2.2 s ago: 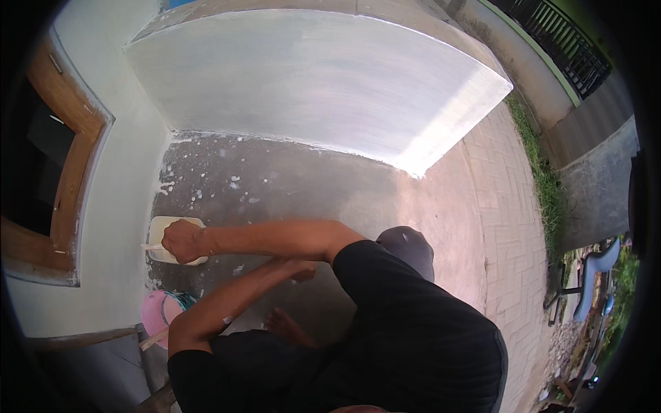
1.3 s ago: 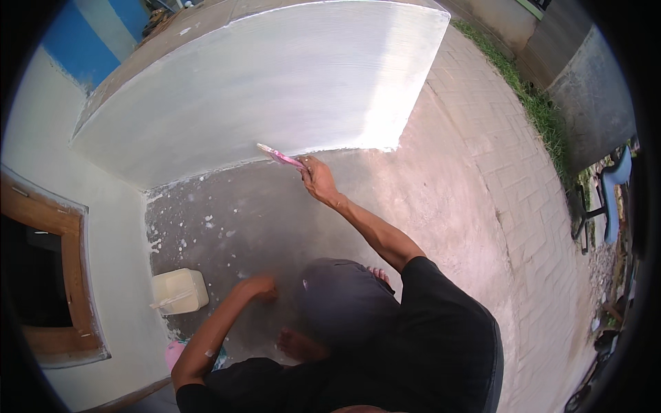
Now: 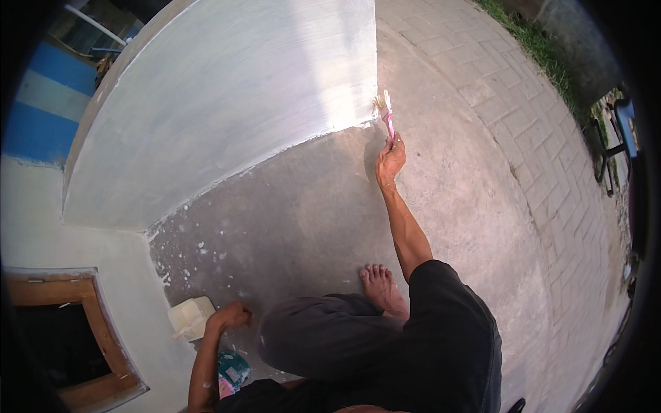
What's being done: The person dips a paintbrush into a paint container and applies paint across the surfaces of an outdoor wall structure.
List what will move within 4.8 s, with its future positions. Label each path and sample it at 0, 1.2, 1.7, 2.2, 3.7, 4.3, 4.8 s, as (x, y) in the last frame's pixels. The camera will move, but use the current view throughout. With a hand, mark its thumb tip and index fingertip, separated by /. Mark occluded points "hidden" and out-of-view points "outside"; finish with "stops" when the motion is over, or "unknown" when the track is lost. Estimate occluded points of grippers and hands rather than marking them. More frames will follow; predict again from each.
pink-handled paintbrush: (388, 117) (285, 154) (365, 109) (237, 152) (395, 66) (236, 120) (326, 69)
left hand: (258, 317)/(252, 316) (245, 312)/(249, 315) (248, 306)/(253, 309) (251, 302)/(253, 302) (254, 285)/(258, 286) (255, 282)/(259, 281) (257, 278)/(261, 276)
right hand: (384, 139)/(389, 132) (288, 178)/(289, 167) (387, 126)/(388, 119) (246, 184)/(247, 170) (407, 88)/(409, 88) (275, 121)/(277, 112) (324, 93)/(329, 94)

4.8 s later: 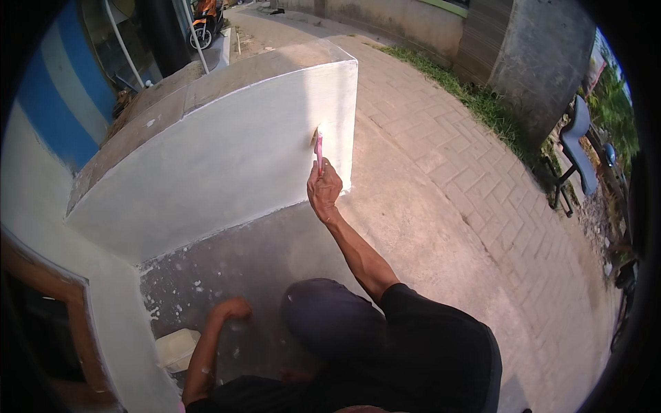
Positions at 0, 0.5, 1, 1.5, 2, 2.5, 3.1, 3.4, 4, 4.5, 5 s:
pink-handled paintbrush: (319, 147) (356, 119) (279, 132) (388, 92) (305, 97) (257, 127) (158, 160) (327, 95) (101, 215) (278, 111) (133, 230)
left hand: (248, 315)/(250, 316) (249, 314)/(253, 316) (253, 312)/(256, 316) (253, 313)/(254, 313) (255, 317)/(257, 316) (275, 309)/(278, 313) (272, 324)/(271, 325) (277, 319)/(276, 319) (271, 326)/(272, 324) (272, 321)/(273, 320) (265, 330)/(265, 330)
right hand: (317, 163)/(320, 164) (374, 129)/(377, 129) (290, 154)/(294, 148) (395, 106)/(398, 107) (331, 107)/(333, 106) (262, 139)/(266, 140) (178, 160)/(181, 156) (322, 102)/(331, 101) (109, 215)/(115, 214) (280, 119)/(287, 117) (146, 234)/(146, 229)

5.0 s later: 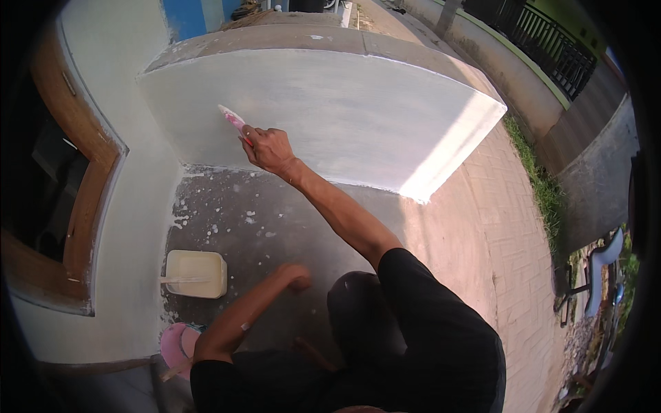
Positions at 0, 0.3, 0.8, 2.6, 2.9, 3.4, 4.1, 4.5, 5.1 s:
pink-handled paintbrush: (236, 121) (409, 126) (438, 190) (430, 109) (431, 128) (429, 135) (441, 130) (286, 48) outside
left hand: (297, 289)/(295, 290) (292, 282)/(291, 286) (323, 238)/(326, 247) (525, 333)/(519, 329) (542, 313)/(538, 311) (507, 362)/(503, 356) outside outside outside
right hand: (248, 133)/(252, 129) (421, 144)/(423, 140) (472, 186)/(464, 198) (434, 76)/(430, 93) (436, 88)/(434, 103) (440, 88)/(437, 107) (472, 89)/(462, 107) (372, 18)/(354, 41) outside

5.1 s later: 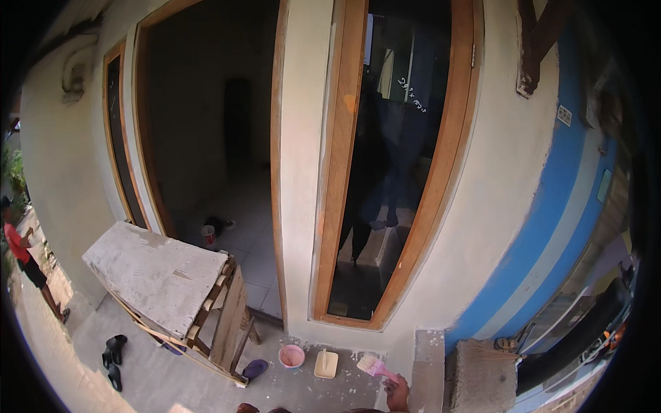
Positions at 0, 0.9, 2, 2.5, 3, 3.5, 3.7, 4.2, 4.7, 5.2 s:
pink-handled paintbrush: (378, 369) (360, 320) (368, 310) (371, 312) (368, 312) (365, 311) (362, 311) (357, 313) (358, 319) (364, 342)
left hand: (258, 406)/(259, 402) (245, 377)/(247, 377) (257, 399)/(259, 403) (273, 407)/(273, 411) (272, 404)/(271, 409) (269, 398)/(268, 401) (269, 405)/(267, 406) (262, 401)/(260, 403) (253, 404)/(253, 405) (252, 398)/(253, 400)
right hand: (397, 374)/(390, 376) (381, 323)/(368, 323) (378, 309)/(376, 305) (381, 310)/(377, 307) (376, 311)/(373, 307) (375, 310)/(373, 307) (374, 310)/(371, 307) (375, 313)/(366, 313) (378, 321)/(368, 322) (387, 343)/(380, 344)

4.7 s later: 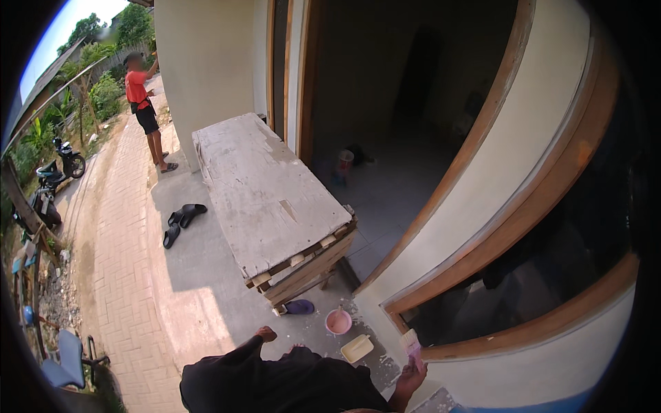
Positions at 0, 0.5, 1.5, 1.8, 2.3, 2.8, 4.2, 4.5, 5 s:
pink-handled paintbrush: (414, 349) (398, 374) (419, 371) (420, 373) (419, 369) (416, 359) stops
left hand: (267, 337)/(266, 337) (271, 331)/(271, 332) (343, 324)/(343, 326) (358, 332)/(358, 333) (357, 327)/(358, 328) (311, 309)/(314, 309) (292, 320)/(294, 319) (299, 318)/(300, 318) (320, 316)/(321, 316)
right hand: (426, 365)/(418, 358) (411, 392)/(405, 386) (424, 391)/(422, 383) (425, 393)/(422, 385) (425, 388)/(422, 380) (423, 373)/(414, 364) (417, 363)/(413, 357) (419, 365)/(414, 358) (421, 371)/(420, 365)

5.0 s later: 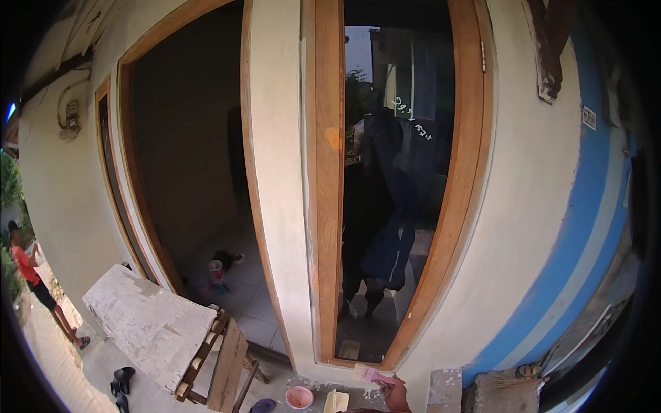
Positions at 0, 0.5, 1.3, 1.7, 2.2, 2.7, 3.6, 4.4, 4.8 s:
pink-handled paintbrush: (372, 376) (380, 376) (381, 376) (382, 379) (382, 378) (373, 372) (368, 372) outside outside
left hand: (274, 403)/(276, 403) (280, 405)/(282, 405) outside outside outside outside outside outside outside
right hand: (388, 378)/(382, 375) (399, 378)/(388, 379) (404, 377)/(394, 377) (405, 377)/(393, 378) (402, 373)/(389, 376) (394, 367)/(384, 369) (390, 368)/(381, 369) (410, 409)/(405, 412) outside

